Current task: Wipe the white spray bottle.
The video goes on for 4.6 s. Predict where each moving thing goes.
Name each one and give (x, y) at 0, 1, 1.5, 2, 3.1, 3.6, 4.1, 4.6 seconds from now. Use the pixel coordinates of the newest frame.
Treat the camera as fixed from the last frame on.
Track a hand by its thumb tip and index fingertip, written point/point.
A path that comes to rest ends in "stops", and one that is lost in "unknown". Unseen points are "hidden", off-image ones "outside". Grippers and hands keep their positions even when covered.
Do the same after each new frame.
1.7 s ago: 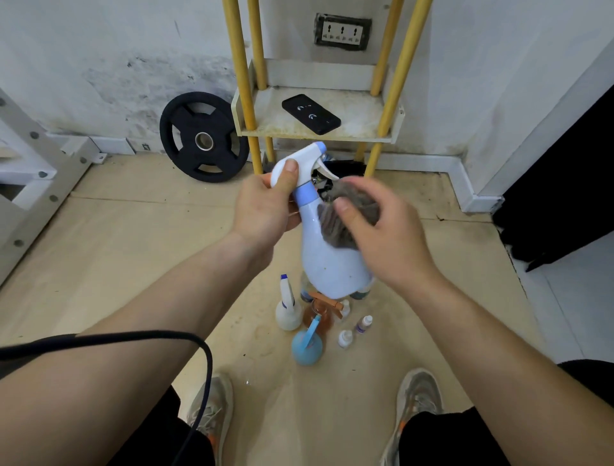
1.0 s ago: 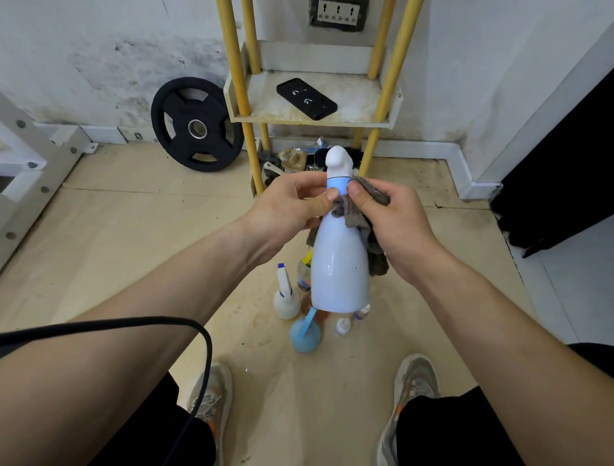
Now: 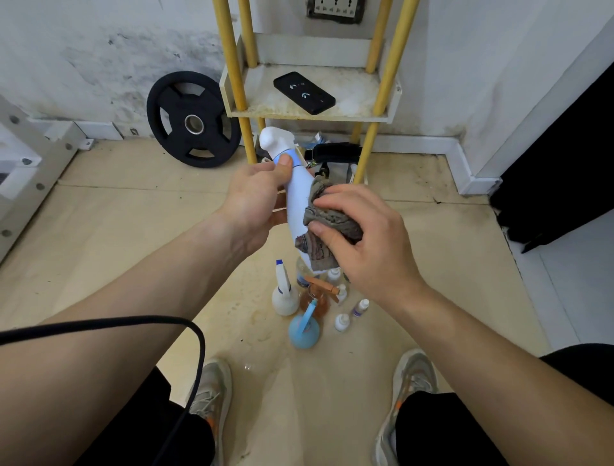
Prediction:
pale lavender-white spray bottle: (299, 200) (309, 199) (319, 193) (308, 181) (345, 228) (324, 233) (288, 206) (288, 203)
gray cloth: (326, 229) (355, 211) (358, 246) (357, 233) (364, 193) (343, 212) (313, 239) (326, 232)
left hand: (289, 159)/(304, 176) (281, 155)/(292, 167) (294, 155)/(309, 160) (291, 149)/(303, 159) (331, 185)/(342, 193) (318, 182)/(328, 191) (286, 173)/(297, 184) (272, 168)/(274, 174)
right hand: (317, 221)/(319, 204) (349, 190)/(344, 190) (357, 206)/(343, 208) (356, 192)/(339, 191) (353, 183)/(341, 191) (335, 197)/(334, 173) (318, 235)/(312, 205) (330, 228)/(325, 201)

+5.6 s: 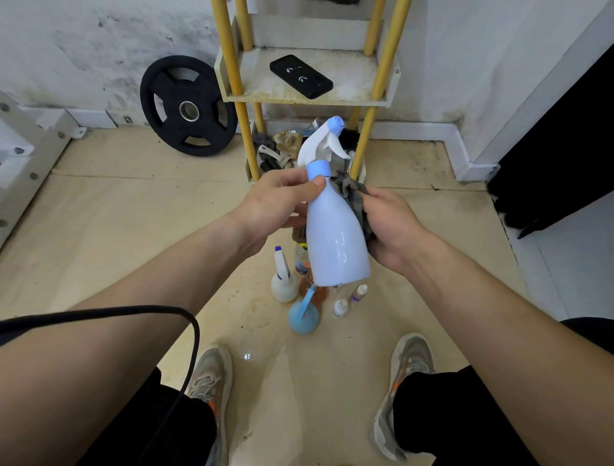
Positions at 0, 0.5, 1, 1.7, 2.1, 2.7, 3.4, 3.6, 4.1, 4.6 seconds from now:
pale lavender-white spray bottle: (333, 221) (310, 211) (314, 220) (328, 233) (326, 231) (323, 232) (328, 227) (311, 209) (324, 200) (318, 208)
gray cloth: (353, 200) (330, 207) (338, 209) (347, 202) (349, 211) (326, 219) (340, 215) (353, 233) (358, 253) (352, 219)
left hand: (321, 178)/(329, 187) (300, 166)/(303, 181) (306, 172)/(312, 191) (322, 177)/(331, 192) (320, 179)/(324, 191) (313, 177)/(320, 188) (316, 181)/(325, 185) (297, 166)/(306, 169) (306, 169)/(318, 168) (320, 168)/(327, 181)
right hand: (335, 190)/(327, 196) (323, 206)/(320, 182) (330, 199)/(330, 182) (338, 188)/(330, 185) (335, 187)/(328, 180) (325, 206)/(326, 184) (342, 203)/(338, 185) (349, 209)/(337, 205) (354, 220)/(341, 226) (346, 195)/(333, 193)

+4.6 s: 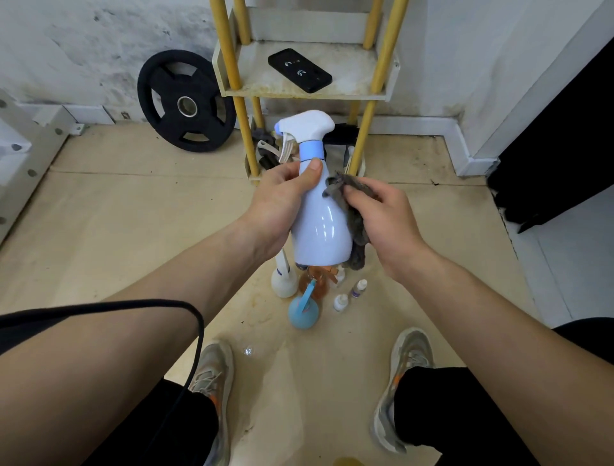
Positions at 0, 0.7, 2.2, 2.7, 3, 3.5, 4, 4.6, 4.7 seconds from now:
pale lavender-white spray bottle: (318, 202) (322, 224) (237, 296) (248, 296) (246, 314) (243, 332) hidden hidden hidden
gray cloth: (351, 213) (333, 216) (291, 293) (283, 301) (288, 297) (345, 370) (351, 342) (323, 312) (324, 311)
blue spray bottle with pink trigger: (303, 310) (303, 310) (303, 310) (303, 310) (303, 310) (303, 310) (298, 320) (274, 311) (274, 311)
white spray bottle with dark blue nozzle: (283, 280) (283, 280) (274, 272) (270, 273) (266, 276) (316, 353) (331, 316) (301, 299) (301, 300)
orange spray bottle: (316, 281) (316, 281) (316, 281) (316, 281) (316, 281) (316, 281) (316, 281) (310, 262) (310, 262)
left hand: (319, 162)/(326, 175) (326, 183)/(329, 185) (240, 285)/(230, 283) (244, 288)/(236, 279) (246, 292)/(250, 279) (285, 302)/(282, 289) (311, 301)/(297, 308) (271, 290)/(271, 298) (271, 290)/(270, 298)
right hand: (345, 189)/(332, 187) (329, 201)/(337, 188) (282, 265)/(291, 255) (271, 271)/(275, 264) (267, 269)/(273, 261) (321, 337)/(320, 336) (330, 316)/(338, 314) (299, 286)/(307, 276) (299, 285)/(308, 274)

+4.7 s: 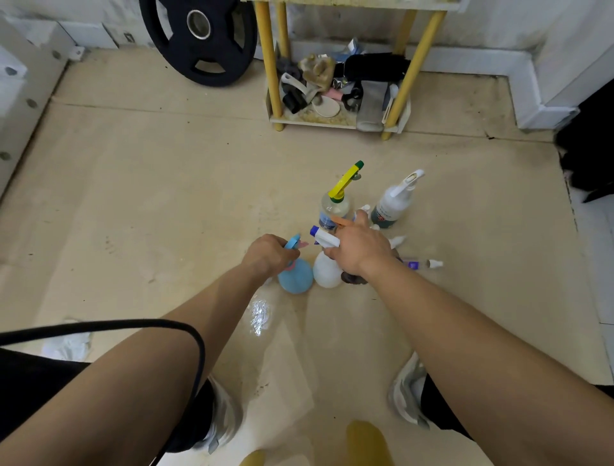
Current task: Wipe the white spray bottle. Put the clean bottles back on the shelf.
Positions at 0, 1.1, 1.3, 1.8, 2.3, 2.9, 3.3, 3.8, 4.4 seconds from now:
pale lavender-white spray bottle: hidden (201, 173) (89, 30) hidden hidden outside outside outside outside
gray cloth: (353, 279) (329, 202) (328, 42) hidden hidden hidden hidden hidden hidden
blue spray bottle with pink trigger: (296, 273) (256, 189) (210, 98) hidden hidden outside outside outside outside
white spray bottle with dark blue nozzle: (327, 264) (297, 216) (275, 141) hidden hidden outside outside outside outside
orange spray bottle: (342, 223) (302, 145) outside hidden hidden hidden outside outside outside
left hand: (293, 252)/(292, 259) (235, 133)/(230, 144) outside unknown
right hand: (326, 248)/(336, 236) (290, 152)/(284, 130) outside unknown

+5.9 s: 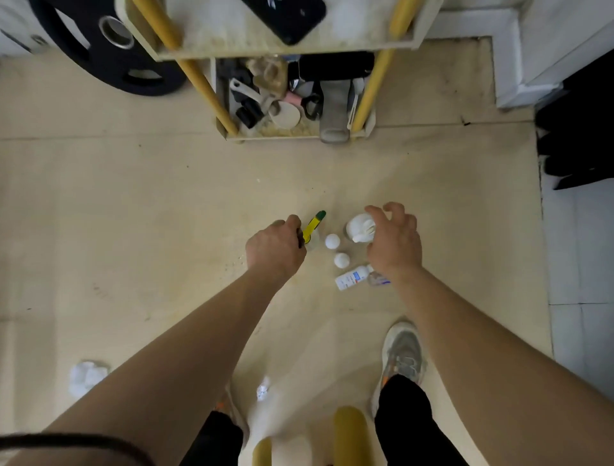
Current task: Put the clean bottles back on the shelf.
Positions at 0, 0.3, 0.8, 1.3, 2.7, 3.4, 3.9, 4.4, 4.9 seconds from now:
gray cloth: (300, 237) (293, 228) (223, 143) hidden hidden hidden (296, 365) (322, 315) (330, 299)
clear bottle with yellow sprayer: (309, 233) (313, 226) (280, 231) hidden hidden hidden hidden hidden hidden
white spray bottle with green label: (361, 229) (358, 229) (396, 230) hidden hidden outside stops
left hand: (295, 238)/(291, 231) (308, 232)/(299, 234) (257, 216)/(248, 232) unknown
right hand: (378, 246)/(369, 213) (370, 239)/(364, 220) (442, 209)/(438, 218) unknown

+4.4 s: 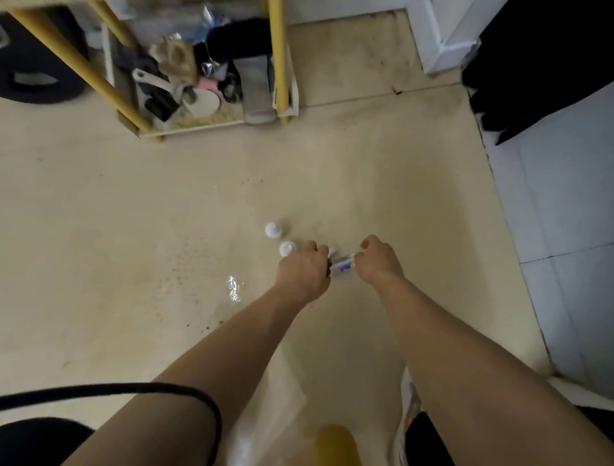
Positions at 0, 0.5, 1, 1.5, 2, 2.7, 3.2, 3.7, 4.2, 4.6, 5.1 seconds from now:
gray cloth: (205, 286) (257, 284) (280, 283) (253, 240) (256, 262) (258, 244) hidden hidden hidden hidden hidden
small bottle with purple label: (343, 266) (350, 265) (328, 251) (293, 246) (293, 239) (291, 223) hidden hidden hidden hidden hidden
small white bottle with blue label: (298, 271) (292, 275) (282, 274) (272, 272) (261, 271) (262, 258) (263, 271) hidden hidden hidden hidden
small white bottle: (287, 249) (287, 249) (287, 249) (286, 248) (290, 259) (281, 245) outside hidden hidden hidden hidden
small white bottle: (273, 230) (273, 230) (273, 230) (273, 230) (276, 235) (265, 222) outside hidden hidden hidden hidden
left hand: (321, 267)/(319, 259) (323, 261)/(324, 254) (279, 288)/(276, 285) (251, 251)/(253, 238) (270, 250)/(278, 221) (266, 235)/(267, 216) unknown
right hand: (362, 252)/(366, 246) (357, 254)/(369, 253) (324, 240)/(323, 246) (280, 252)/(287, 243) (281, 250)/(282, 238) (273, 235)/(281, 232) unknown

